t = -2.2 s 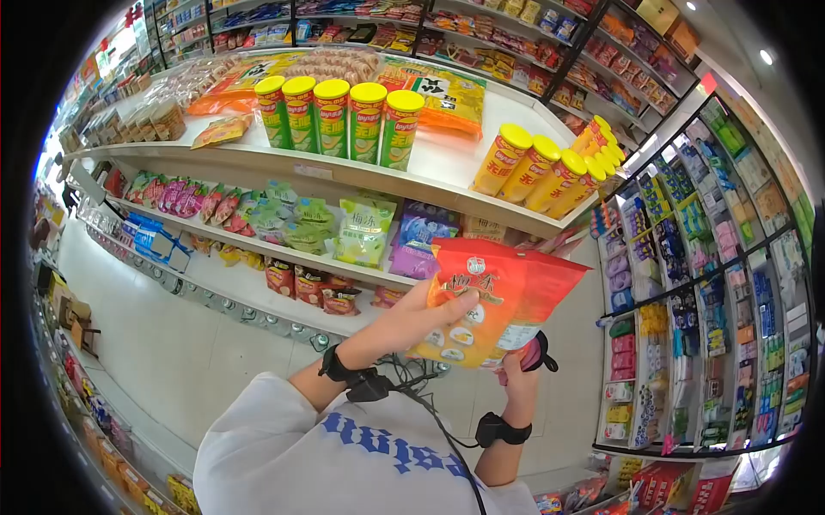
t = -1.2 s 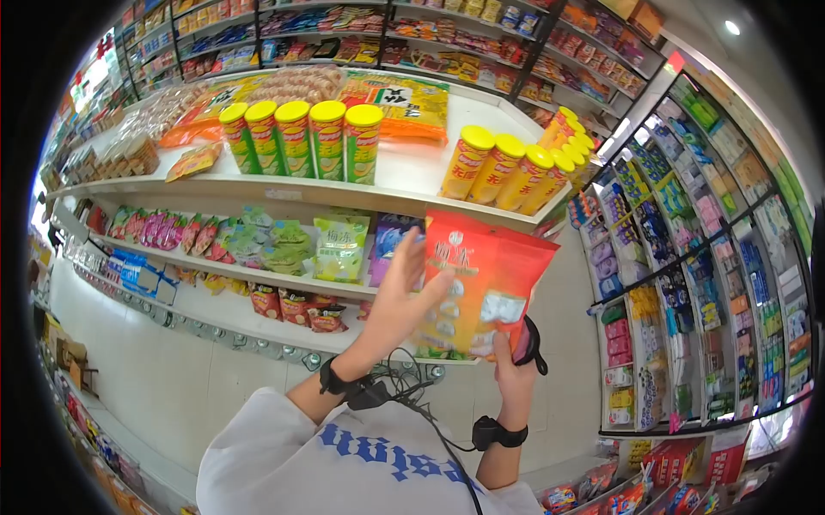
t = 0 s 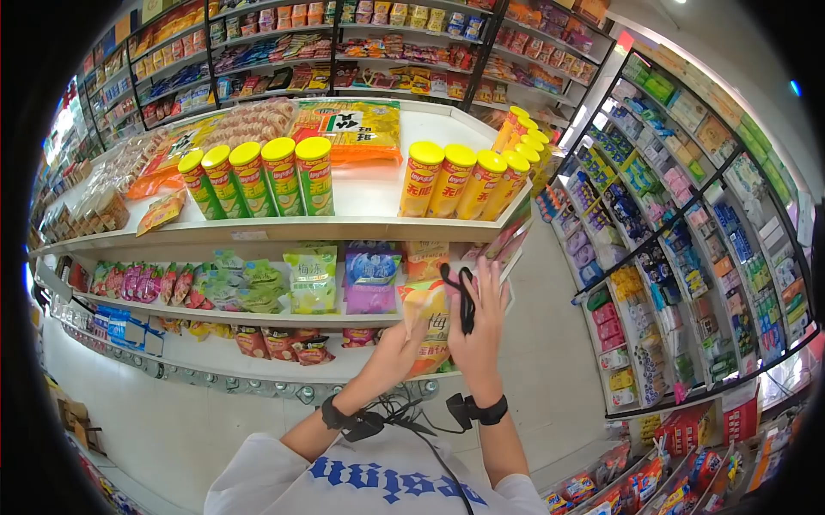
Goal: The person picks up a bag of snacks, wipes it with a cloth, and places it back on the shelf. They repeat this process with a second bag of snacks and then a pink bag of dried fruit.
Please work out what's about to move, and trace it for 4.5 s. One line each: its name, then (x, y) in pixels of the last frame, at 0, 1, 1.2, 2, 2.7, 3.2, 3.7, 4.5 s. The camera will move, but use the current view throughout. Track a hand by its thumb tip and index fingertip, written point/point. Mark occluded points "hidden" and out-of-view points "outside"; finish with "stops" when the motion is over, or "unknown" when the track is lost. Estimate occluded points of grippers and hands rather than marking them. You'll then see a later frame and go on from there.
orange-yellow plum jelly bag: (429, 322) (441, 313) (441, 318) (409, 297) (383, 283) (379, 279) (420, 279) (364, 290)
pink cloth with black trim: (464, 299) (489, 311) (503, 305) (508, 310) (406, 303) (457, 286) (476, 323) (418, 298)
left hand: (423, 327)/(429, 325) (425, 314)/(434, 317) (421, 316)/(425, 328) (361, 275)/(390, 272) (363, 278)/(395, 271) (329, 261)/(361, 251) (365, 275)/(342, 254) (333, 275)/(369, 264)
right hand: (450, 302)/(462, 272) (468, 316)/(491, 287) (487, 308)/(483, 291) (514, 311)/(506, 309) (398, 324)/(403, 272) (444, 288)/(448, 274) (438, 327)/(446, 303) (403, 303)/(412, 273)

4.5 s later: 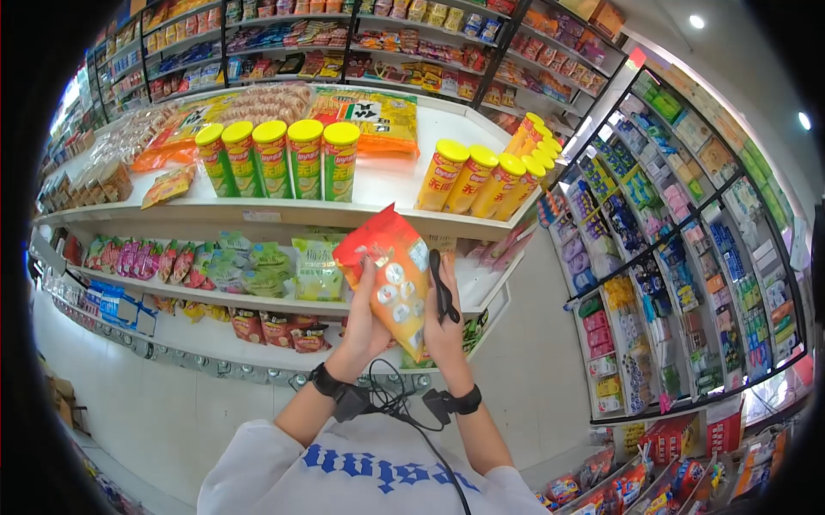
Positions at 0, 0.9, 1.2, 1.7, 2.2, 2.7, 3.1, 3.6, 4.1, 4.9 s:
orange-yellow plum jelly bag: (393, 277) (378, 276) (415, 285) (463, 274) (502, 304) (472, 317) (412, 311) (256, 301) (256, 304) (325, 309)
pink cloth with black trim: (442, 288) (433, 302) (459, 308) (469, 306) (496, 304) (496, 309) (461, 346) (234, 357) (299, 323) (377, 300)
left hand: (365, 259)/(398, 252) (370, 291)/(359, 266) (414, 305)/(402, 272) (460, 322)/(455, 283) (491, 349)/(492, 325) (481, 342)/(472, 314) (402, 342)/(377, 292) (216, 325)/(236, 311) (197, 291)/(223, 287) (290, 351)/(294, 329)
right hand: (427, 293)/(438, 264) (408, 295)/(422, 303) (457, 287)/(440, 298) (455, 325)/(468, 280) (493, 308)/(488, 290) (493, 301)/(472, 297) (438, 345)/(433, 325) (240, 374)/(220, 327) (275, 328)/(281, 320) (365, 292)/(364, 283)

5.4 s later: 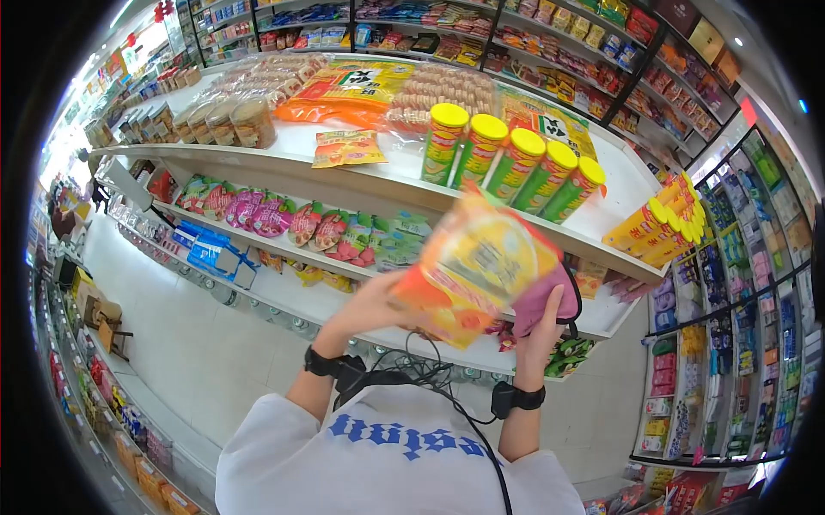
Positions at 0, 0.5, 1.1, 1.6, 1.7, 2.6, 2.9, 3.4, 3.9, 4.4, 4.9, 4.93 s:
orange-yellow plum jelly bag: (474, 267) (357, 113) (381, 144) stops
pink cloth with black trim: (547, 299) (501, 316) (539, 362) (607, 448) (613, 459) (661, 404) (671, 379) (677, 360) (658, 343) (660, 341) (679, 328) (677, 333)
orange-yellow plum jelly bag: (589, 277) (589, 277) (589, 277) (589, 277) (589, 277) (589, 277) (590, 282) (587, 287) (637, 310) (652, 330) (661, 325) (662, 323)
left hand: (427, 315)/(428, 284) (346, 133)/(350, 126) (357, 174)/(347, 156) (543, 336)/(545, 335) (557, 342)/(558, 341) (587, 295)/(574, 285) (586, 289)/(577, 284) (583, 285)/(573, 281) (632, 317)/(625, 309) (649, 338)/(637, 325) (658, 334)/(651, 317) (659, 336)/(653, 317)
right hand: (563, 287)/(554, 280) (520, 303)/(517, 296) (561, 357)/(555, 346) (618, 451)/(615, 443) (622, 461)/(620, 454) (669, 403)/(665, 397) (678, 378)/(673, 373) (682, 358)/(676, 354) (667, 338)/(654, 338) (652, 345)/(646, 337) (674, 337)/(673, 324) (674, 340)/(677, 323)

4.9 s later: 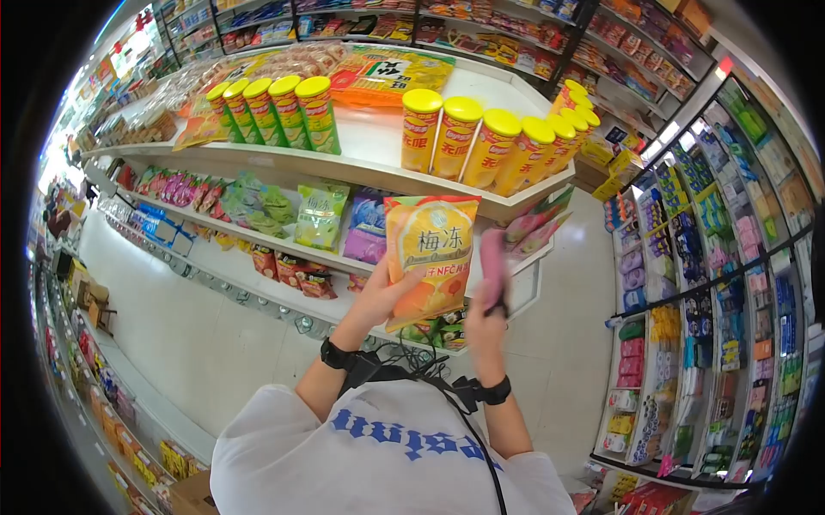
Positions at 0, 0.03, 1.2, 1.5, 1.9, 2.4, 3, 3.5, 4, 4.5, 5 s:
pink cloth with black trim: (494, 270) (477, 275) (532, 263) (545, 246) (506, 270) (537, 262) (455, 251) (440, 239) (447, 289) (507, 311) (476, 342)
orange-yellow plum jelly bag: (431, 257) (434, 255) (477, 255) (490, 270) (460, 244) (459, 248) (436, 245) (357, 226) (395, 241) (444, 309) (406, 324)
left hand: (423, 270)/(424, 247) (428, 274)/(428, 247) (459, 246)/(462, 239) (476, 261)/(480, 259) (429, 220)/(444, 218) (421, 220)/(451, 220) (413, 231)/(441, 225) (318, 215)/(350, 208) (358, 248)/(336, 222) (405, 299)/(434, 285) (395, 333)/(387, 309)
right hand: (475, 284)/(485, 263) (465, 285)/(476, 259) (517, 266)/(501, 271) (546, 250)/(527, 242) (489, 274)/(486, 280) (522, 271)/(523, 261) (445, 273)/(460, 228) (425, 258)/(435, 235) (411, 291)/(424, 263) (487, 329)/(499, 294) (455, 343)/(461, 333)

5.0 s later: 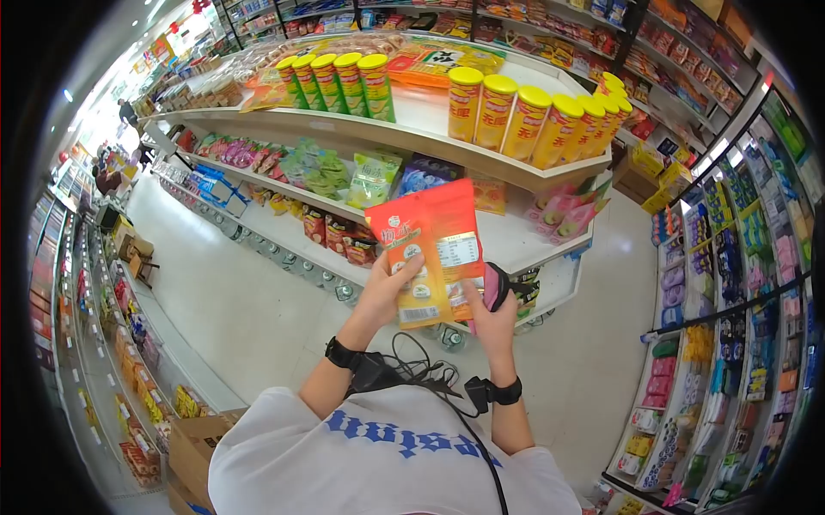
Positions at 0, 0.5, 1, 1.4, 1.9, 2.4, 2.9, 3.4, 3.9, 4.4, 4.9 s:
pink cloth with black trim: (496, 286) (265, 257) (287, 210) (297, 199) (318, 167) (263, 139) (261, 144) (268, 129) (297, 134) (275, 137) (277, 140)
orange-yellow plum jelly bag: (431, 254) (328, 244) (270, 243) (276, 209) (312, 156) (262, 150) (260, 140) (254, 153) (267, 153) (266, 177) (237, 114)
left hand: (419, 259)/(417, 243) (300, 287)/(300, 261) (248, 251)/(254, 239) (257, 208)/(267, 197) (291, 188)/(281, 156) (241, 138)/(256, 137) (229, 139)/(242, 137) (225, 161)/(242, 153) (237, 159)/(254, 152) (240, 176)/(255, 168) (217, 123)/(225, 119)
right hand: (475, 281)/(483, 278) (265, 267)/(256, 236) (269, 209)/(283, 205) (273, 208)/(285, 194) (295, 166)/(309, 162) (255, 146)/(268, 127) (252, 142)/(263, 147) (262, 128)/(273, 126) (297, 122)/(306, 125) (267, 137)/(282, 134) (275, 128)/(290, 131)

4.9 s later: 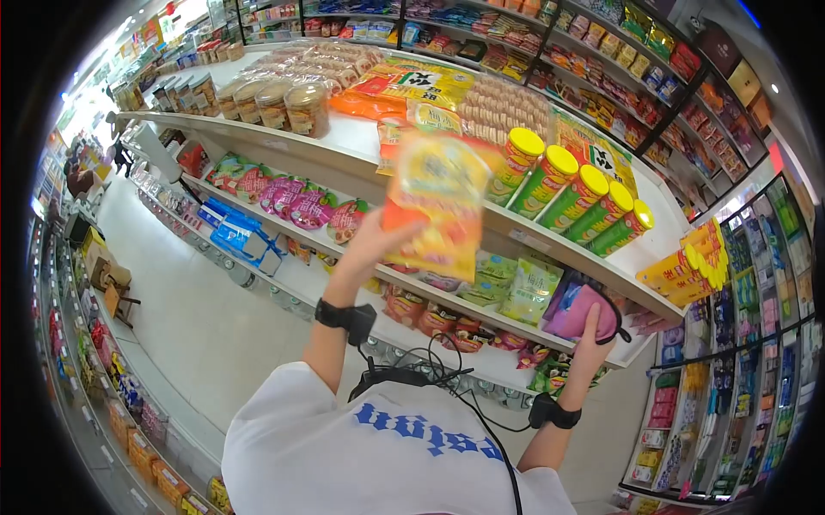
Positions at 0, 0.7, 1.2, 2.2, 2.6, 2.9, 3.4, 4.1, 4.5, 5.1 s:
pink cloth with black trim: (583, 312) (553, 334) (549, 355) (624, 493) (647, 471) (660, 448) (680, 420) (674, 378) (665, 371) (667, 375)
orange-yellow plum jelly bag: (438, 203) (376, 134) stops
orange-yellow plum jelly bag: (613, 303) (613, 303) (613, 303) (613, 303) (613, 303) (613, 303) (606, 305) (646, 341) (658, 356) (638, 363)
left hand: (422, 225)/(421, 212) (352, 141)/(340, 132) (365, 180)/(364, 164) (608, 361)/(603, 362) (614, 328)/(614, 327) (619, 313)/(614, 309) (602, 298)/(595, 292) (646, 344)/(639, 341) (657, 366)/(650, 354) (635, 363)/(630, 355)
right hand: (600, 304)/(599, 303) (558, 324)/(559, 332) (558, 345)/(556, 350) (632, 494)/(631, 488) (654, 469)/(652, 467) (668, 446)/(665, 444) (686, 416)/(681, 416) (680, 375)/(671, 376) (665, 372)/(652, 368) (672, 373)/(659, 377)

